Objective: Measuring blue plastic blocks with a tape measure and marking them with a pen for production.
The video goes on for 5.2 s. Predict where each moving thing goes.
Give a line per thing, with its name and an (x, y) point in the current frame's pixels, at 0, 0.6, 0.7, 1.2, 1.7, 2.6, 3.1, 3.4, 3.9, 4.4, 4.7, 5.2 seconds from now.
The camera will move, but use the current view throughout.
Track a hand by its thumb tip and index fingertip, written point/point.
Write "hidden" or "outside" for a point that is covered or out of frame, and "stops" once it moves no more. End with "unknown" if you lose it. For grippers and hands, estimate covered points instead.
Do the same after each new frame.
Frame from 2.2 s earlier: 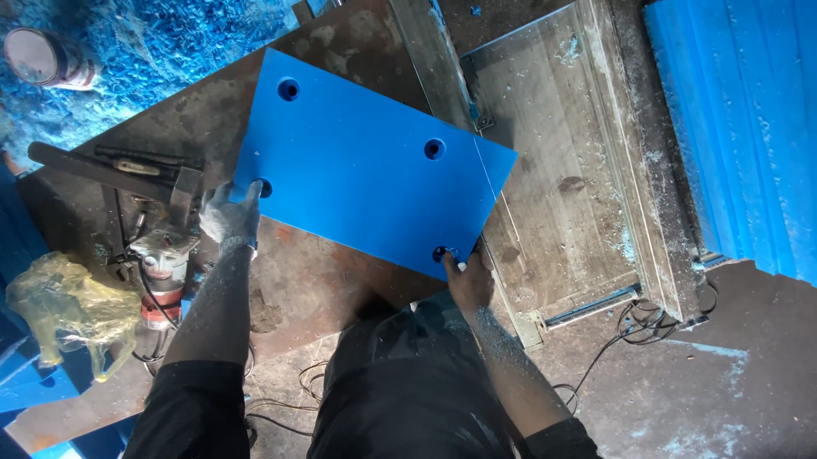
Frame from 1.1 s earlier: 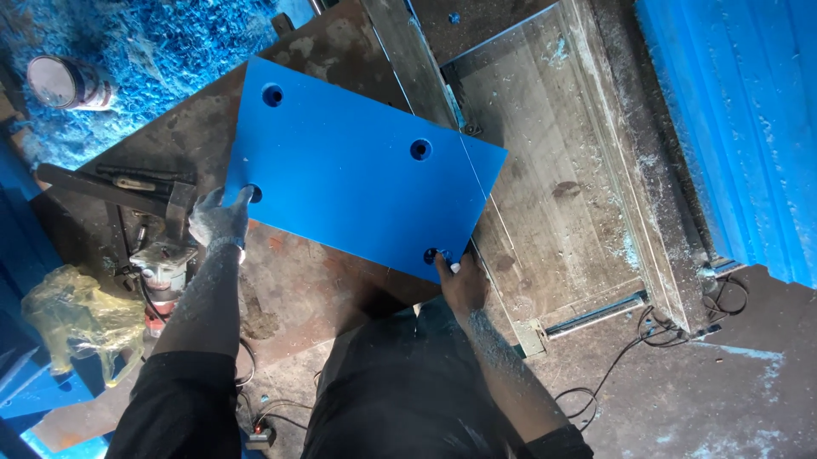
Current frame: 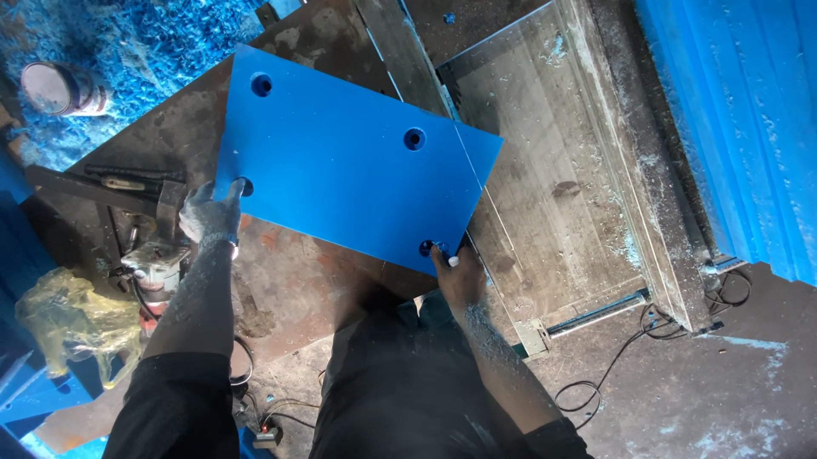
green and white marker pen: (452, 260) (453, 256) (453, 256) (451, 253) (448, 252) (447, 251) (445, 250) (445, 254) (449, 250) (446, 243) (444, 245) (440, 248)
left hand: (244, 185)/(213, 184) (240, 183)/(210, 183) (240, 182)/(210, 181) (235, 179)/(209, 178) (229, 176)/(205, 175) (230, 170)/(204, 169) (229, 172)/(204, 171) (233, 173)/(207, 172) (238, 169)/(210, 167) (228, 162)/(201, 163) (222, 155)/(198, 160) (220, 154)/(197, 158)
right hand: (434, 249)/(453, 265) (435, 246)/(455, 262) (435, 246)/(454, 263) (433, 239)/(452, 262) (427, 239)/(449, 260) (426, 240)/(448, 257) (426, 240)/(443, 259) (427, 245)/(446, 263) (430, 242)/(450, 258) (429, 235)/(448, 251) (424, 237)/(441, 248) (421, 240)/(437, 251)

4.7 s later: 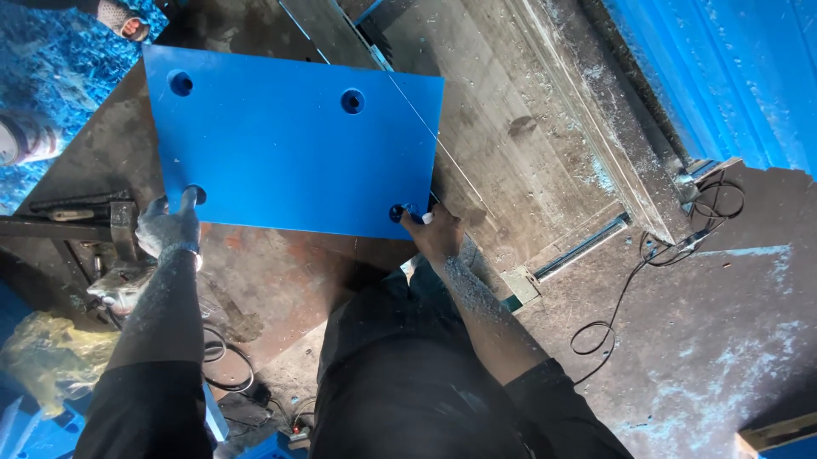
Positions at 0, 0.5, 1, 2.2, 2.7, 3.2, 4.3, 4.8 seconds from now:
green and white marker pen: (425, 218) (422, 222) (424, 220) (419, 218) (429, 212) (429, 86) (422, 51) (425, 35)
left hand: (191, 190)/(172, 202) (189, 190)/(171, 201) (190, 187)/(166, 191) (182, 189)/(157, 193) (186, 186)/(158, 192) (320, 103)/(313, 107) outside unknown
right hand: (402, 215)/(425, 221) (400, 219)/(421, 225) (400, 214)/(425, 224) (394, 210)/(422, 224) (400, 207)/(430, 218) (407, 76)/(413, 87) outside/(416, 13) outside

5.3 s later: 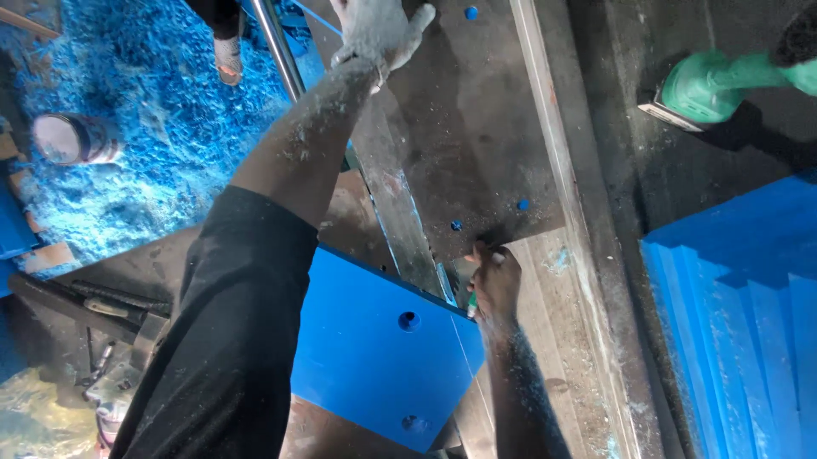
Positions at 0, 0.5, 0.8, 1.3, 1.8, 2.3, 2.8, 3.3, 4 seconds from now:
green and white marker pen: (472, 303) (480, 313) (516, 348) (563, 394) (599, 429) (580, 380) (578, 338) (547, 352) (547, 352)
dark-faced plate with four holes: (454, 117) (464, 125) (463, 103) stops
long metal saw fence: (581, 210) (581, 210) (581, 210) (571, 216) (591, 251) (624, 245) (624, 245) (624, 245) (597, 265)
left hand: (425, 11)/outside (427, 16)/outside (436, 24)/outside (571, 293)/(559, 258) (566, 278)/(554, 238) (566, 376)/(576, 353) (575, 341)/(589, 323) (574, 318)/(571, 301) (543, 276)/(536, 263)
right hand: (478, 245)/(477, 252) (480, 244)/(472, 268) (487, 253)/(482, 257) (598, 388)/(592, 396) (596, 385)/(587, 390) (590, 381)/(603, 372) (685, 374)/(684, 374) outside/(649, 450) (673, 451)/(673, 431)

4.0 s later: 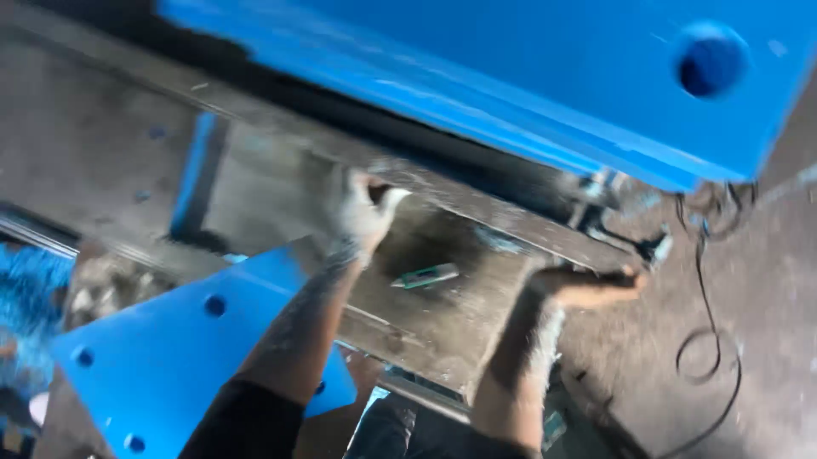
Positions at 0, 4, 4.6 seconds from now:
dark-faced plate with four holes: (89, 140) outside outside
left hand: (400, 195)/(376, 189) outside outside

